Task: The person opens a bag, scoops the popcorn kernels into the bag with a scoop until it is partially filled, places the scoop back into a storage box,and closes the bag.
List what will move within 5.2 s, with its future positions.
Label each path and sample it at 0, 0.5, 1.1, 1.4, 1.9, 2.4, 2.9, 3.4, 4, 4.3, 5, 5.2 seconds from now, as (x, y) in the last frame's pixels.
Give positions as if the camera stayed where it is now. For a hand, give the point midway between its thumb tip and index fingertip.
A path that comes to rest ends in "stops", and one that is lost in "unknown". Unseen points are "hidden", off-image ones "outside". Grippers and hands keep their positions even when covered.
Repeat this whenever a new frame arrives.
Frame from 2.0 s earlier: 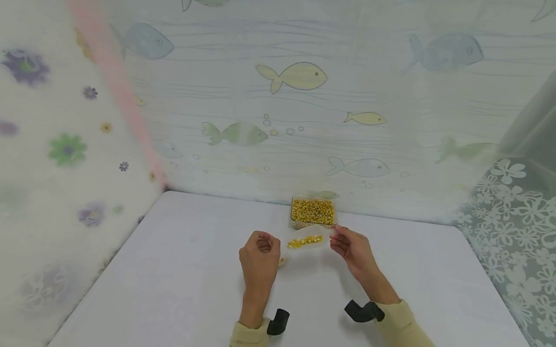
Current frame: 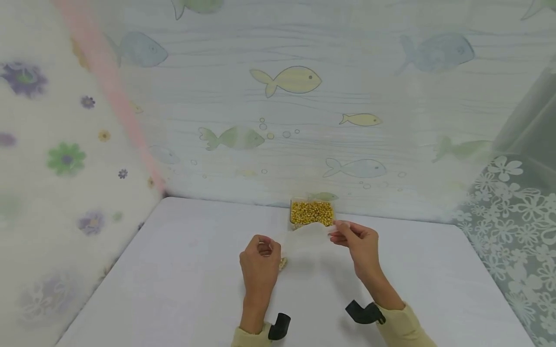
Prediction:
translucent white plastic scoop: (308, 236) (318, 228) (332, 220) (340, 215) (329, 217) (323, 218) (320, 217) (318, 214) (320, 215) (321, 215) (320, 217) (319, 220)
right hand: (334, 223) (344, 218) (355, 213) (351, 212) (345, 213) (340, 215) (341, 218) (335, 212) (340, 218) (343, 219) (345, 223) (344, 224)

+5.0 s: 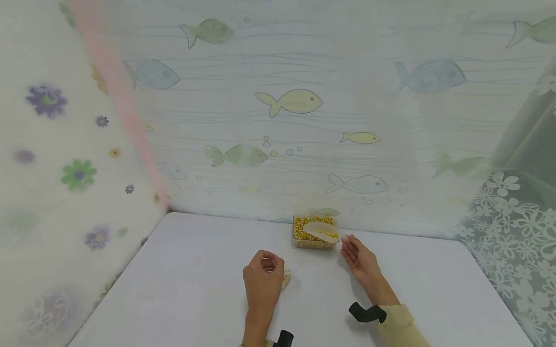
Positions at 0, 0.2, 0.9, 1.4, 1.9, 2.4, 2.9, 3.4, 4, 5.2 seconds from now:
translucent white plastic scoop: (323, 231) (322, 234) (320, 256) (312, 256) (308, 256) (307, 255) (308, 258) (320, 256) (329, 233) (328, 227)
right hand: (348, 236) (347, 238) (346, 254) (335, 247) (332, 243) (329, 241) (332, 246) (347, 248) (356, 231) (345, 222)

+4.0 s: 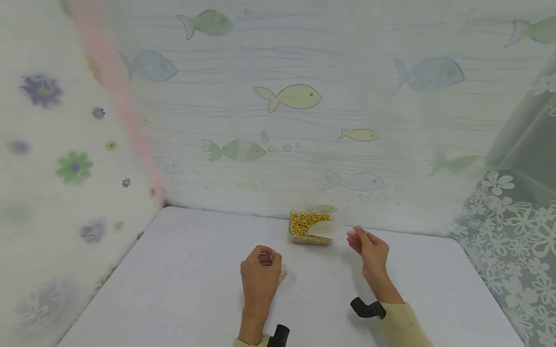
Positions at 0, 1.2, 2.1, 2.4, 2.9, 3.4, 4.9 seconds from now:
translucent white plastic scoop: (326, 229) (325, 223) (320, 222) (320, 221) (319, 223) (316, 234) (305, 254)
right hand: (352, 227) (342, 218) (342, 226) (343, 225) (344, 226) (344, 235) (328, 246)

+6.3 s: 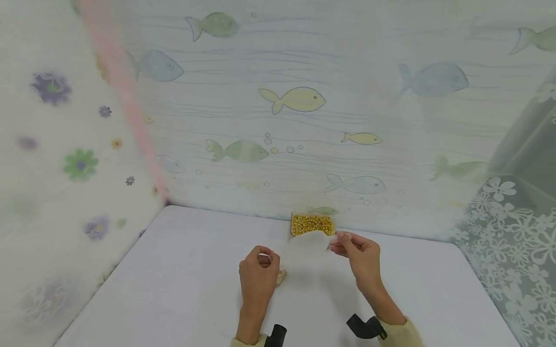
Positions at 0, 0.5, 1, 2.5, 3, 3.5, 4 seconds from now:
translucent white plastic scoop: (309, 244) (325, 230) (330, 224) (324, 225) stops
right hand: (335, 233) (348, 222) (338, 218) (343, 223) stops

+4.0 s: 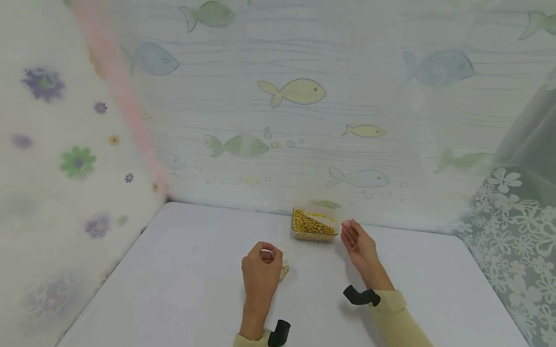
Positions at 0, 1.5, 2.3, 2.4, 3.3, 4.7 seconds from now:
translucent white plastic scoop: (323, 217) (303, 244) (301, 244) (299, 245) (296, 245) (334, 223)
right hand: (348, 220) (327, 238) (324, 232) (324, 231) (312, 234) (353, 219)

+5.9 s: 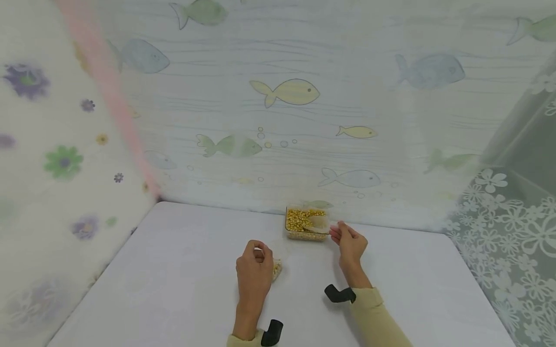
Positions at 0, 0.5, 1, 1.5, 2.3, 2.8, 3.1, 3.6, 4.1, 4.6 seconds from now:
translucent white plastic scoop: (319, 225) (319, 223) (318, 221) (314, 221) (306, 236) (298, 246) (298, 246) (296, 244) (292, 245) (293, 247)
right hand: (337, 221) (339, 220) (338, 221) (336, 225) (329, 232) (319, 237) (319, 234) (316, 229) (310, 233) (309, 236)

